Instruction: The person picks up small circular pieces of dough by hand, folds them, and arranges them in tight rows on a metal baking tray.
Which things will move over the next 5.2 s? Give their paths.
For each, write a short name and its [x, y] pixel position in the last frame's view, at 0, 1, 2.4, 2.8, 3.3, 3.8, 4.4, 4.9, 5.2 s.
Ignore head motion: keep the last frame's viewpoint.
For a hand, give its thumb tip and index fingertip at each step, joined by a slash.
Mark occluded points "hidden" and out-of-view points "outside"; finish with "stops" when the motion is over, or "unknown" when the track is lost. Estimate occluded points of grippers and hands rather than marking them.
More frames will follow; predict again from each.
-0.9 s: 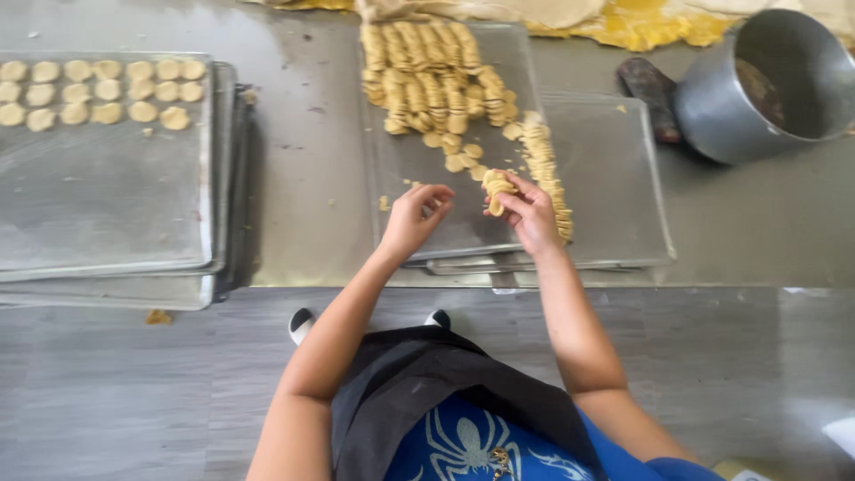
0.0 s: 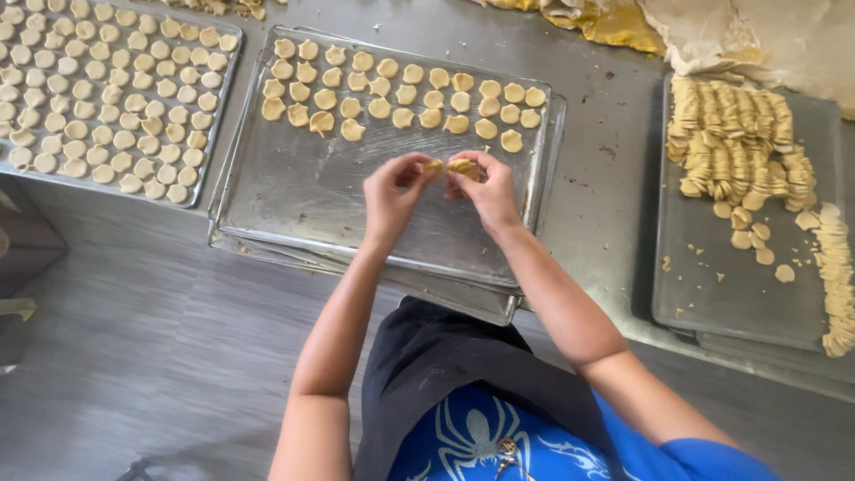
small stack of dough rounds: [464, 168] [504, 153] [514, 181] [395, 209] hidden hidden hidden hidden hidden
stack of dough rounds: [832, 240] [832, 240] [832, 240] hidden hidden hidden [849, 290] [837, 310] [854, 309]
left hand: [432, 172]/[426, 158] [431, 152]/[434, 147] [502, 180]/[506, 172] [361, 208]/[360, 194] [293, 199]/[285, 184] [575, 261]/[598, 251] [781, 287]/[824, 267] [777, 293]/[806, 281] [806, 299]/[812, 280]
right hand: [451, 172]/[451, 158] [493, 157]/[500, 147] [515, 189]/[521, 180] [395, 211]/[400, 204] [367, 218]/[376, 213] [619, 269]/[637, 251] [808, 332]/[842, 285] [797, 323]/[829, 289] [824, 311]/[831, 289]

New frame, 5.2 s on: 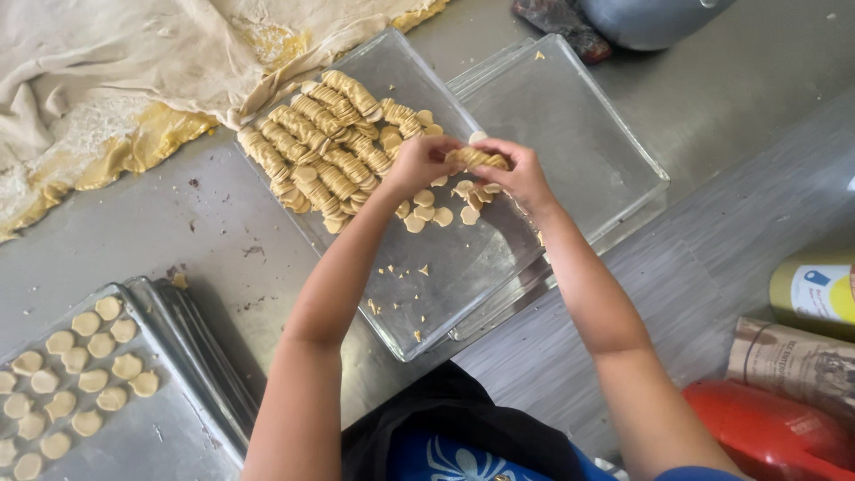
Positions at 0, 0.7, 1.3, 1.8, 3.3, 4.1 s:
stack of dough rounds: [478, 159] [310, 269] [127, 436] [138, 430] [262, 320] [266, 313]
small handful of dough rounds: hidden [274, 286] [133, 442] [140, 436] [231, 342] hidden
left hand: [465, 167]/[463, 147] [280, 281]/[292, 272] [151, 437]/[136, 418] [158, 428]/[159, 411] [235, 347]/[237, 329] [256, 312]/[257, 302]
right hand: [477, 169]/[473, 146] [320, 250]/[318, 239] [156, 416]/[158, 400] [177, 401]/[181, 385] [280, 314]/[288, 297] [295, 300]/[288, 283]

